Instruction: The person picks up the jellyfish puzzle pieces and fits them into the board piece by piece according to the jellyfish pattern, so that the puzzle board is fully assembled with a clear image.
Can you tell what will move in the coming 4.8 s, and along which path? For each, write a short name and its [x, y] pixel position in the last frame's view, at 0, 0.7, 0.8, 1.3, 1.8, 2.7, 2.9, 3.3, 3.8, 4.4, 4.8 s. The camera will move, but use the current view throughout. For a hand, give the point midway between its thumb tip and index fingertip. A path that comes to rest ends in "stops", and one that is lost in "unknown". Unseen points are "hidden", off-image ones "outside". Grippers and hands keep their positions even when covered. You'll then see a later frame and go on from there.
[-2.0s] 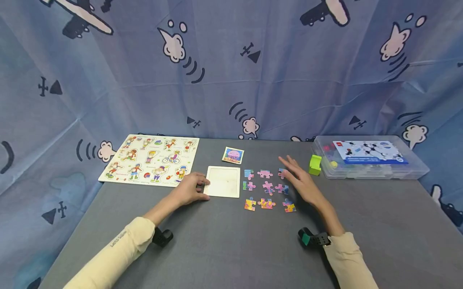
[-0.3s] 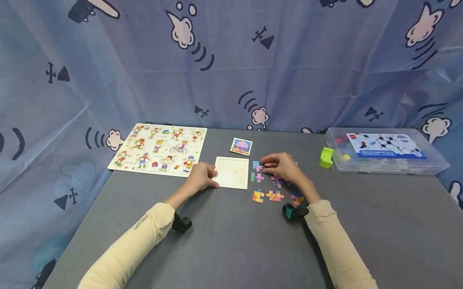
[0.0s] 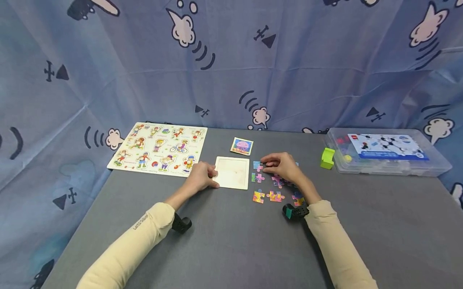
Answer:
blue and pink corner puzzle piece: [258, 165] [257, 165] [258, 164] [260, 164] [261, 166] [251, 165] [249, 164] [242, 163] [232, 163] [225, 164] [224, 164]
right hand: [270, 165] [269, 163] [269, 163] [271, 162] [274, 163] [263, 161] [261, 162] [255, 160] [244, 161] [237, 162] [234, 161]

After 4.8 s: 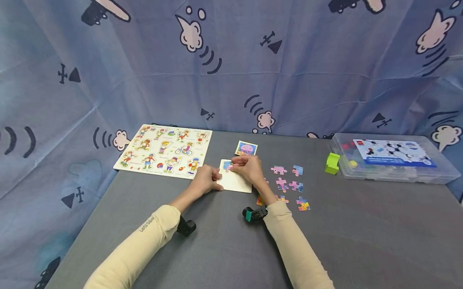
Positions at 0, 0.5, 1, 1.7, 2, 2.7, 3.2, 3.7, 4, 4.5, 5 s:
right hand: [238, 164] [238, 165] [236, 165] [238, 163] [245, 161] [268, 161] [281, 162] [292, 166] stops

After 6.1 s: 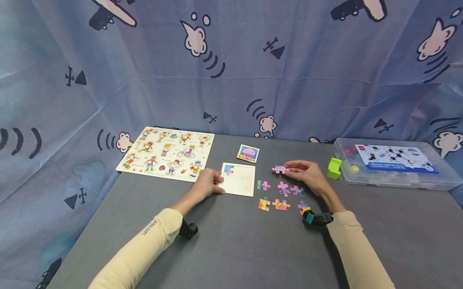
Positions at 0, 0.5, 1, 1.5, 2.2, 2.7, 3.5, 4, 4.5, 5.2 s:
pink edge puzzle piece: [280, 169] [277, 168] [272, 166] [266, 166] [258, 166] [253, 166] [243, 168] [239, 168] stops
right hand: [294, 168] [291, 168] [285, 166] [278, 166] [271, 166] [265, 165] [254, 167] [251, 168] stops

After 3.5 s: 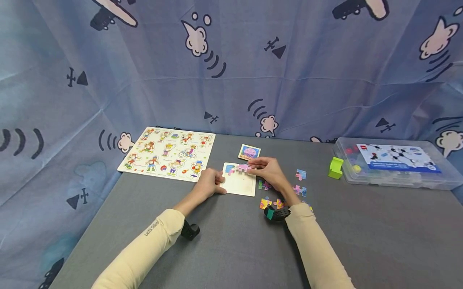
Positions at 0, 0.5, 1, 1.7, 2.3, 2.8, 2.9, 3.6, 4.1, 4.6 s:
right hand: [256, 167] [252, 167] [250, 169] [250, 170] [254, 167] [268, 163] [271, 163] [295, 165] [307, 168] [311, 173]

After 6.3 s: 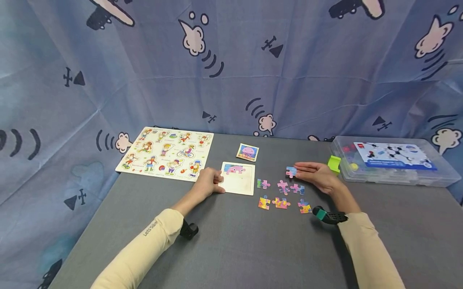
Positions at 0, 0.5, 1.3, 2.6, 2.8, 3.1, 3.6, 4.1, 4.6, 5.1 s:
blue and pink corner puzzle piece: [291, 172] [281, 170] [264, 168] [247, 170] stops
right hand: [304, 169] [293, 167] [277, 165] [258, 167] [258, 168] [257, 169] [258, 168] [261, 166] [272, 171] [277, 180]

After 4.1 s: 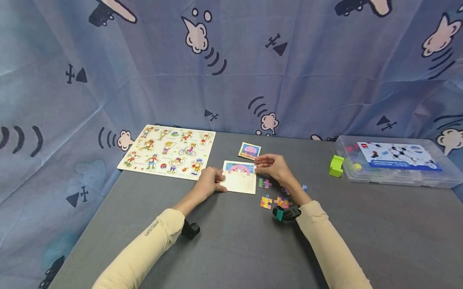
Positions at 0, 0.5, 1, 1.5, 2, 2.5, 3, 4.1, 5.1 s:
green and pink edge puzzle piece: [265, 183] [265, 183] [265, 183] [265, 184] [267, 181] [268, 176] [267, 172] [245, 170] [230, 174]
right hand: [263, 165] [275, 171] [280, 179] [275, 183] [277, 180] [279, 175] [278, 172] [255, 170] [240, 174]

